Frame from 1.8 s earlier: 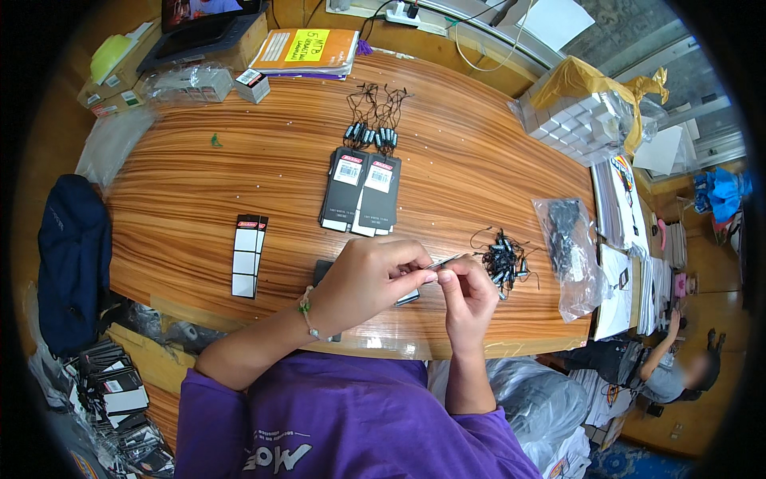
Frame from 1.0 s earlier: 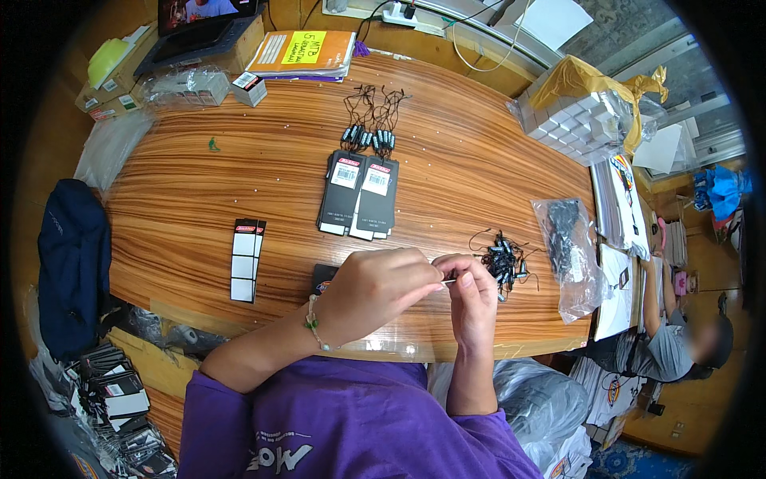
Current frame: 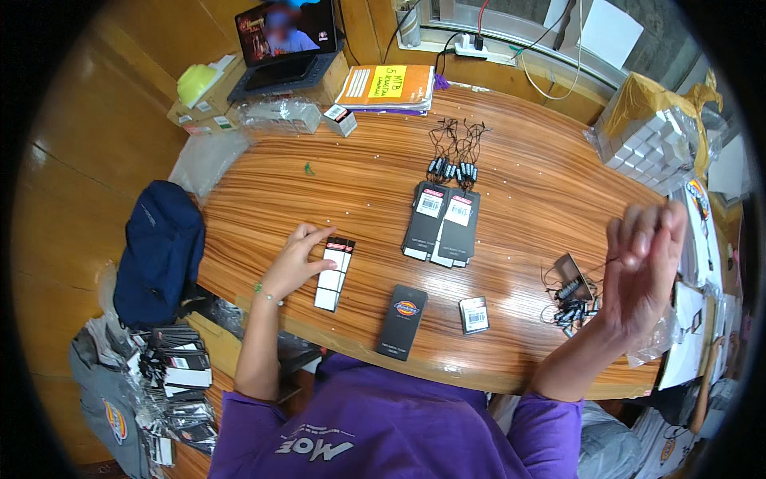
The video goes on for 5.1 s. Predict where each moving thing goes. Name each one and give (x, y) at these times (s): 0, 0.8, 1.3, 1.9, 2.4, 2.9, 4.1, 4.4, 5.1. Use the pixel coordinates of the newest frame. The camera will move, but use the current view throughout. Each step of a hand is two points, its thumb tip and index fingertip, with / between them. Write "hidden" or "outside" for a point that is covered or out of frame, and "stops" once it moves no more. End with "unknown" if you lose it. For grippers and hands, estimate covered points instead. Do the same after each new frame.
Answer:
black hang tag with barcode label and cord: (572, 275) (526, 297) (551, 266) hidden hidden hidden (517, 297) (514, 289) (545, 287)
white label strip with red and black top: (332, 274) (362, 227) (329, 267) (494, 248) (510, 244) (581, 225) (508, 190) (524, 184) (584, 298)
left hand: (335, 263)/(331, 234) (354, 197)/(352, 172) (321, 242)/(316, 229) (477, 215)/(474, 197) (466, 218)/(476, 202) (507, 203)/(515, 192) (458, 217)/(484, 211) (473, 211)/(497, 206) (498, 261)/(509, 264)
right hand: (670, 237)/(667, 207) (551, 208)/(549, 174) (581, 205)/(580, 165) (509, 212)/(515, 191) (498, 232)/(511, 216) (550, 203)/(572, 181) (512, 204)/(509, 201) (525, 204)/(525, 205) (624, 197)/(610, 191)

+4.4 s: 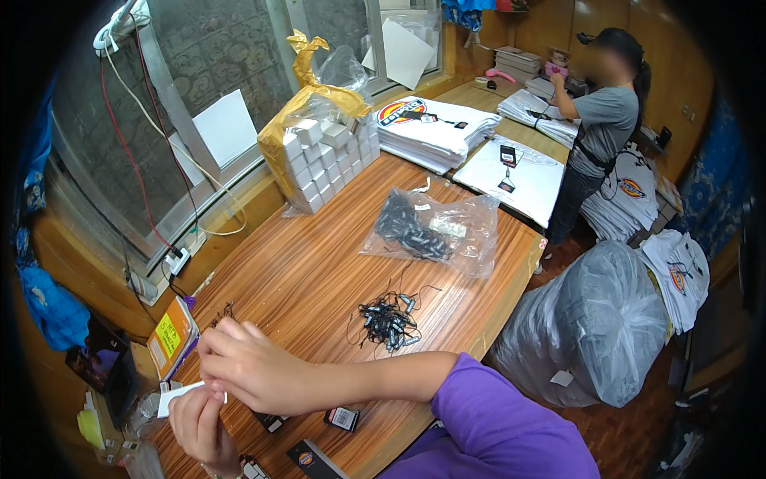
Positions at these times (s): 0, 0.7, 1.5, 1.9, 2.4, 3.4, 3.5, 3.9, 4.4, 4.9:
black hang tag with barcode label and cord: (270, 419) (277, 401) (293, 426) (306, 440) (288, 426) (239, 429) (237, 427) (239, 419) stops
white label strip with red and black top: (183, 398) (267, 400) (286, 416) (313, 435) (280, 418) hidden hidden hidden hidden hidden
left hand: (217, 406)/(213, 398) (266, 406)/(266, 404) (274, 419)/(249, 411) (285, 423)/(261, 418) (260, 434)/(243, 428) (233, 414)/(217, 403) (232, 414)/(215, 402) (223, 410)/(212, 405) (215, 406)/(215, 405) (214, 413)/(212, 418)
right hand: (213, 386)/(220, 382) (211, 337)/(210, 340) (213, 324)/(210, 329) (202, 364)/(203, 368) (209, 403)/(196, 392) (225, 385)/(217, 374) (227, 391)/(223, 385) (233, 396)/(234, 390) (232, 398)/(234, 392) (224, 410)/(230, 403)

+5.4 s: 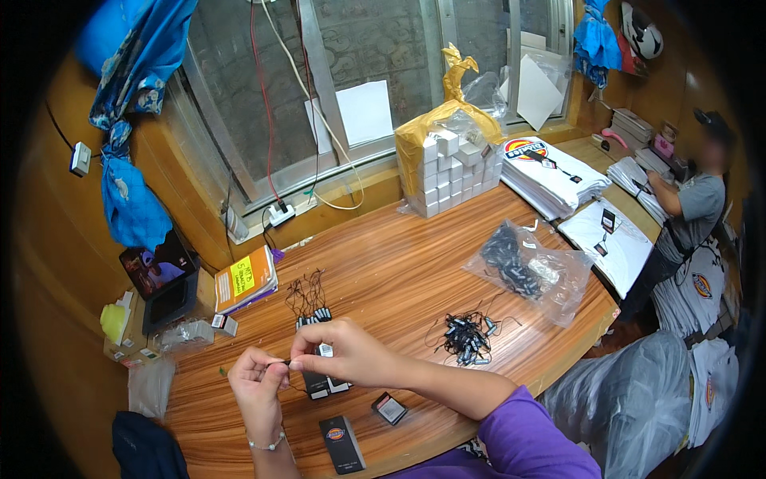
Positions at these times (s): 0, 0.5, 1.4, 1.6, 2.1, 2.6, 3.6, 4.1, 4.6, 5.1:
black hang tag with barcode label and cord: (314, 377) (324, 398) (315, 408) (318, 410) (307, 369) (312, 358) (324, 386) (337, 353) (325, 358) (302, 360)
white label strip with red and black top: hidden hidden hidden hidden hidden hidden (302, 400) (299, 394) (296, 389) (293, 385)
left hand: (281, 360)/(273, 366) (266, 372)/(265, 373) (274, 394)/(264, 392) (271, 398)/(265, 392) (296, 354)/(262, 324) (309, 334)/(303, 320) (320, 374)/(309, 344) (364, 361)/(333, 321) (353, 369)/(333, 337) (302, 339)/(303, 328)
right hand: (295, 366)/(300, 361) (295, 391)/(294, 388) (291, 405)/(290, 400) (292, 410)/(294, 406) (302, 326)/(297, 345) (313, 304)/(306, 314) (332, 278)/(335, 307) (354, 257)/(353, 288) (363, 246)/(362, 272) (312, 255)/(309, 272)

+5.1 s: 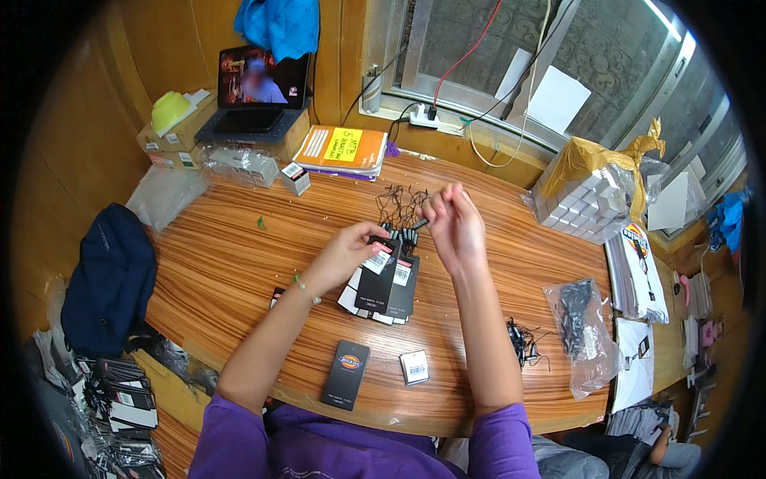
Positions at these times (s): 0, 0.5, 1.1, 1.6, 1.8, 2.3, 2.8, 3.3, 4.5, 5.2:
black hang tag with barcode label and cord: (377, 273) (337, 289) (365, 281) (369, 280) (370, 277) stops
black hang tag with colorful logo: (345, 375) (345, 375) (345, 375) (345, 375) (345, 375) (345, 375) (345, 375) (340, 364) (352, 345) (319, 329)
small barcode tag: (414, 366) (414, 366) (414, 366) (414, 366) (414, 366) (414, 366) (414, 366) (417, 366) hidden (316, 324)
black cord with plastic seal: hidden hidden hidden hidden hidden hidden hidden hidden (552, 376) (586, 339)
left hand: (382, 249)/(389, 238) (390, 269)/(394, 252) (376, 257)/(377, 247) (371, 259)/(362, 239) (371, 286)/(358, 252) (339, 302)/(322, 255) (348, 367)/(357, 328) (340, 359)/(342, 339) (338, 335)/(339, 326) (305, 310)/(307, 292)
right hand: (461, 182)/(450, 196) (455, 135)/(445, 153) (434, 149)/(427, 164) (409, 166)/(401, 174) (402, 176)/(401, 178) (412, 166)/(416, 163) (426, 367)/(430, 342) (419, 367)/(423, 357) (564, 364)/(561, 370) (584, 327)/(585, 308)

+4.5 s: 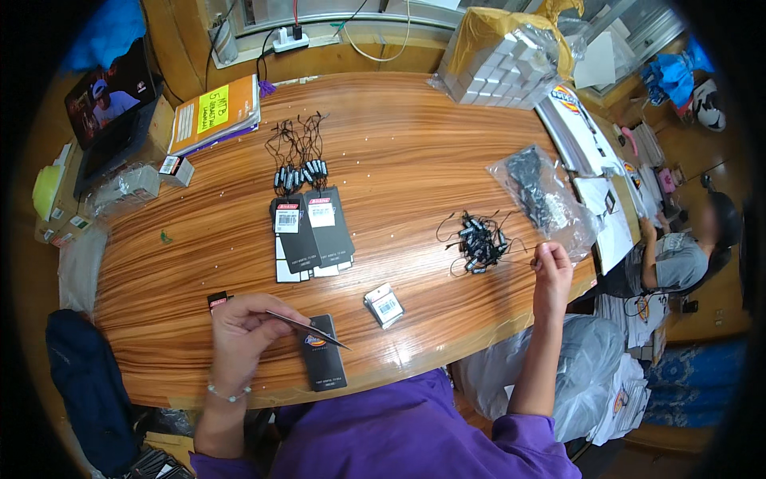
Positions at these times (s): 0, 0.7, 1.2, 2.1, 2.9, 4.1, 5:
black hang tag with colorful logo: (305, 328) (263, 330) (272, 328) (243, 278) (286, 302) (243, 292) (240, 280)
small barcode tag: hidden (258, 324) (265, 320) hidden (286, 300) (242, 284) (241, 278)
black cord with plastic seal: (534, 260) (560, 214) (546, 231) hidden (306, 235) (248, 271) hidden
left hand: (286, 323)/(281, 313) (238, 316)/(229, 295) (248, 313)/(243, 294) (256, 303)/(250, 289) (272, 304)/(267, 286) unknown
right hand: (543, 244)/(541, 251) (553, 201)/(547, 180) (561, 215)/(555, 199) (238, 292)/(200, 269) (336, 186)/(316, 146) (260, 273)/(271, 273) (254, 278)/(263, 277)

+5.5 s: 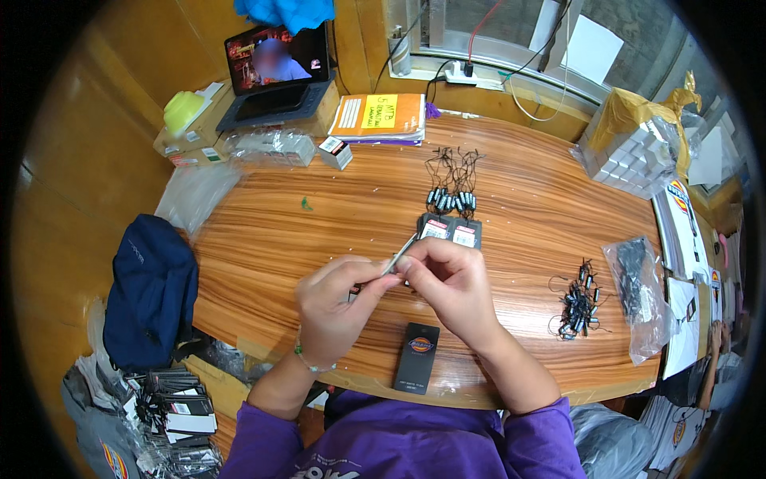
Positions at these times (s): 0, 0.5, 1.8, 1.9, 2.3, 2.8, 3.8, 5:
black hang tag with colorful logo: (400, 255) (388, 274) (503, 247) (506, 237) (491, 265) (455, 257) (445, 246) (474, 242)
black cord with plastic seal: hidden hidden (519, 231) (532, 203) (506, 233) (465, 240) hidden (512, 207)
white label strip with red and black top: hidden (353, 325) (334, 312) (333, 312) (362, 250) (461, 204) (454, 226) (437, 221)
left hand: (388, 279)/(382, 267) (376, 274)/(372, 264) (334, 303)/(332, 267) (332, 303)/(328, 269) (355, 236)/(351, 186) (442, 220)/(454, 186) (445, 233)/(462, 212) (473, 246)/(463, 209)
right hand: (401, 268)/(400, 272) (396, 270)/(403, 256) (552, 196)/(542, 179) (549, 195)/(541, 174) (521, 203)/(514, 191) (478, 215)/(495, 200) (475, 214)/(492, 196) (578, 175)/(568, 173)

